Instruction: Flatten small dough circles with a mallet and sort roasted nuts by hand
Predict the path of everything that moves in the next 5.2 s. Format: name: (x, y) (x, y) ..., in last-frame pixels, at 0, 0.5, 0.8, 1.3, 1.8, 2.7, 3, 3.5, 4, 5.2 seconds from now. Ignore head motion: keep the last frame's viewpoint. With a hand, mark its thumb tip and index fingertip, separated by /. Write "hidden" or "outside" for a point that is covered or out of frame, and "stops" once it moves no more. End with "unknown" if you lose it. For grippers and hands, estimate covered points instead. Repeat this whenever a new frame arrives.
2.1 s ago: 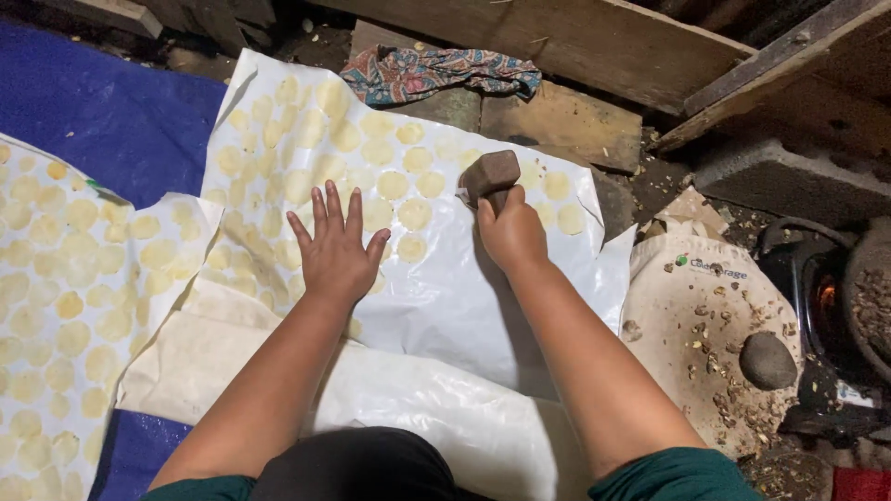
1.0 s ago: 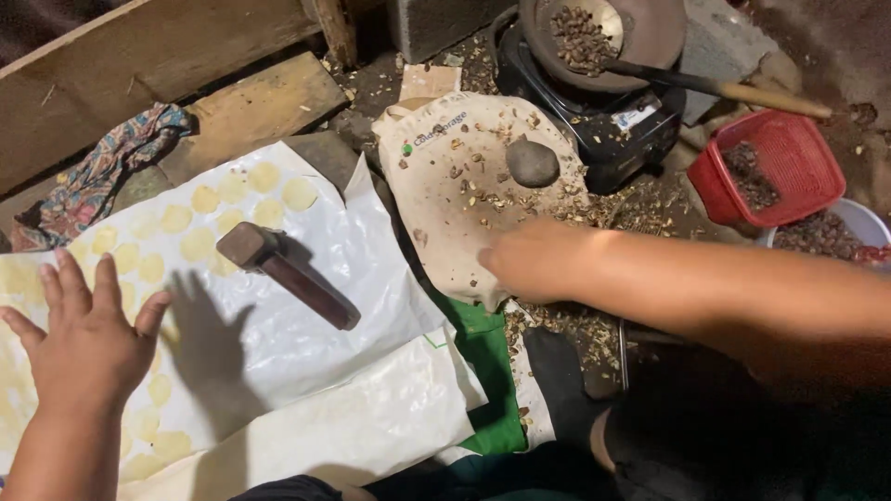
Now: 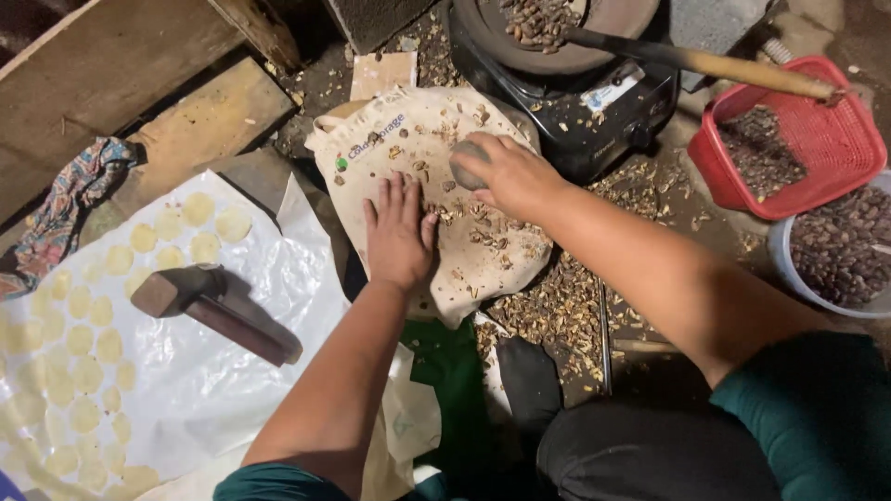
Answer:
long-handled slotted ladle: (661, 54) (661, 54) (649, 47) (616, 66) (609, 46) (636, 33) (625, 22) (617, 53) (633, 14) (615, 62)
left hand: (435, 213)/(417, 178) (452, 232)/(432, 191) (452, 229)/(421, 189) (445, 229)/(417, 194) (443, 228)/(416, 193) (440, 228)/(416, 194) (440, 228)/(417, 196) (440, 228)/(416, 195) stops
right hand: (478, 195)/(456, 154) (655, 51)/outside (735, 111)/(753, 101) (668, 86)/(641, 78) (673, 69)/(644, 53) (678, 84)/(676, 60) (689, 87)/(679, 57) (687, 70)/(656, 63) (682, 90)/(674, 45) (700, 105)/(666, 83)

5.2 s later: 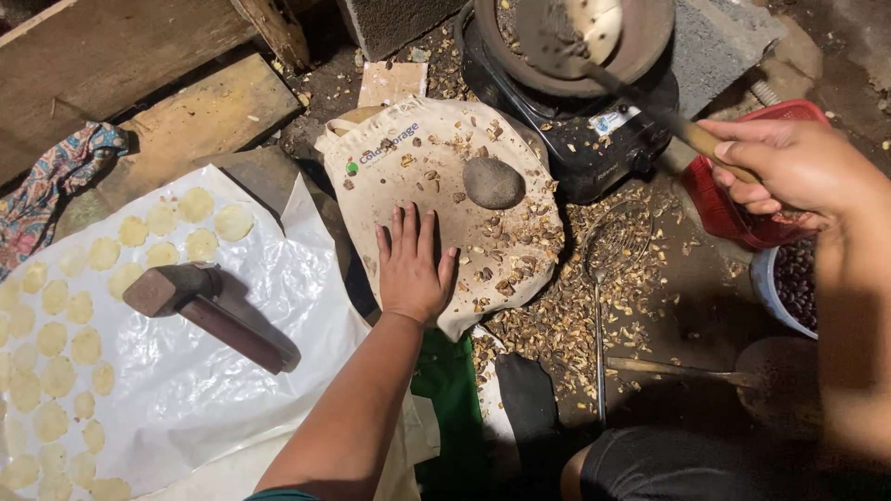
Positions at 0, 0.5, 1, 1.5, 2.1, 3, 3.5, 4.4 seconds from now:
round grey stone: (493, 182) (493, 182) (493, 182) (493, 182) (493, 182) (453, 237) (456, 226) (458, 211)
long-handled slotted ladle: (645, 103) (637, 103) (637, 93) (580, 178) (591, 80) (574, 107) stops
handful of roasted nuts: hidden hidden (547, 34) (477, 122) (422, 237) (415, 241) (418, 236) (422, 238)
left hand: (453, 249)/(427, 210) (497, 286)/(492, 240) (462, 241)/(429, 201) (471, 227)/(399, 181) (434, 240)/(433, 226) (428, 252)/(417, 228) (422, 234)/(414, 228) (424, 242)/(417, 229)
right hand: (727, 154)/(693, 129) (722, 144)/(712, 132) (719, 139)/(715, 122) (705, 260)/(690, 219) (647, 118)/(672, 115) (451, 246)/(447, 214) (452, 238)/(461, 211) (448, 224)/(452, 193)

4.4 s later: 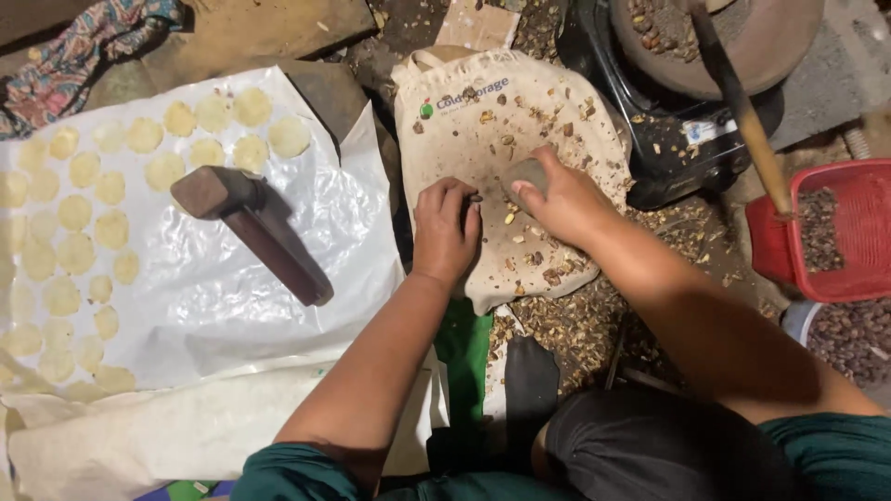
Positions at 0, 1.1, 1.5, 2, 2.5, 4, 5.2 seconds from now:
round grey stone: (525, 181) (516, 195) (497, 191) (498, 200) (490, 183) (488, 180) (486, 172)
handful of roasted nuts: (482, 202) (475, 215) (475, 217) stops
left hand: (478, 206)/(474, 191) (484, 206)/(472, 200) (469, 203)/(466, 186) (471, 202)/(462, 197) (460, 214)/(462, 193) (458, 198)/(458, 189) (450, 192)/(447, 193)
right hand: (513, 192)/(521, 161) (514, 206)/(522, 175) (502, 211)/(497, 173) (496, 219)/(509, 185) (488, 200)/(490, 161) (483, 203)/(487, 175) (483, 181)/(496, 153)

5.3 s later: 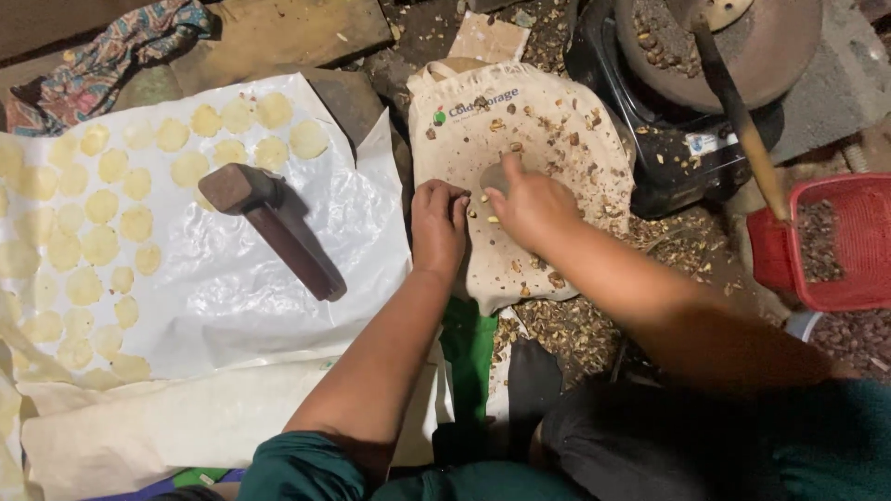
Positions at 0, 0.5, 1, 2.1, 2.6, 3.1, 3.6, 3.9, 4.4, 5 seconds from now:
round grey stone: (501, 181) (484, 193) (496, 197) (582, 161) stops
handful of roasted nuts: (491, 216) (491, 216) (491, 216) (512, 228) (545, 238) (537, 232) (516, 228) (511, 215) (509, 217) (505, 275)
left hand: (469, 197)/(463, 197) (469, 215)/(455, 182) (503, 238)/(470, 189) (504, 251)/(513, 240) (521, 252)/(518, 242) (491, 233)/(502, 227) (472, 218)/(483, 211) (484, 210)/(484, 200) (482, 215)/(479, 220) (485, 218)/(497, 226)
right hand: (487, 192)/(504, 168) (487, 211)/(477, 176) (495, 217)/(492, 181) (523, 218)/(529, 211) (560, 240)/(558, 236) (539, 255)/(543, 244) (513, 228)/(516, 222) (507, 235)/(505, 223) (499, 219)/(496, 209) (490, 259)/(483, 239)

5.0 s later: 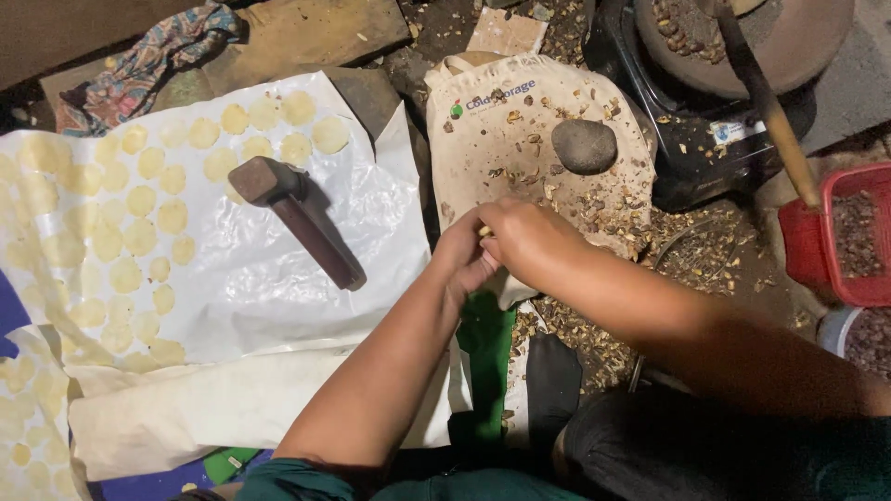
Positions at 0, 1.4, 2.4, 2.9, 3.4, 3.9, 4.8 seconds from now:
square-headed mallet: (288, 212) (212, 219) (111, 200) (192, 217) (153, 200) (33, 201) (127, 229)
left hand: (487, 209)/(498, 217) (210, 238)/(210, 228) (204, 237)/(179, 219) (205, 268)/(183, 259) (197, 269)/(183, 262) (228, 246)/(214, 245) (219, 256)/(209, 251)
right hand: (488, 243)/(481, 224) (228, 232)/(268, 213) (135, 220)/(180, 203) (210, 225)/(246, 209) (174, 211)/(214, 193) (92, 223)/(115, 221) (159, 244)/(195, 226)

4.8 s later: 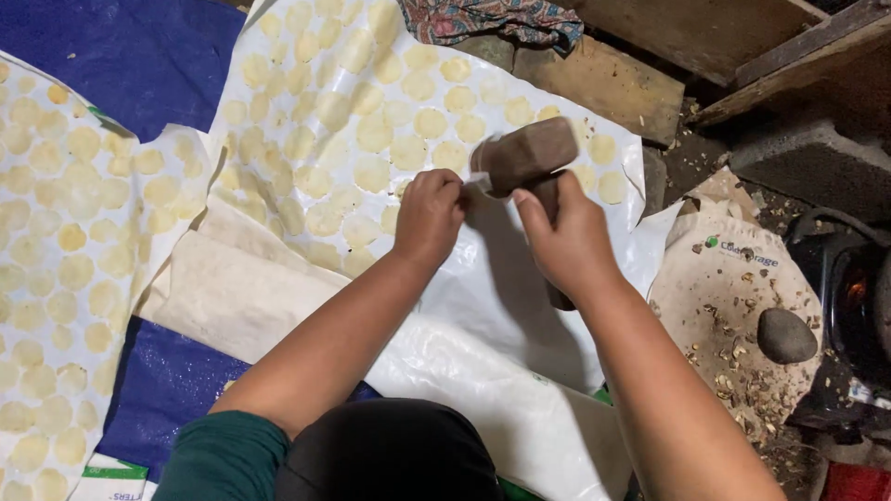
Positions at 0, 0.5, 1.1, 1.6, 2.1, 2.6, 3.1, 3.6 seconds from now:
square-headed mallet: (533, 174) (502, 202) (540, 259) (534, 216) (523, 208) (573, 208) (526, 174) (595, 263)
left hand: (457, 207)/(459, 199) (422, 208)/(427, 200) (456, 205)/(457, 199) (487, 202)/(487, 192) (418, 197)/(420, 193) (497, 209)/(498, 177) (432, 173)/(412, 136) (444, 178)/(445, 171)
right hand: (517, 196)/(542, 200) (499, 214)/(519, 222) (533, 272)/(551, 265) (526, 243)/(546, 246) (519, 233)/(547, 220) (551, 239)/(556, 253) (520, 202)/(548, 192) (580, 280)/(605, 278)

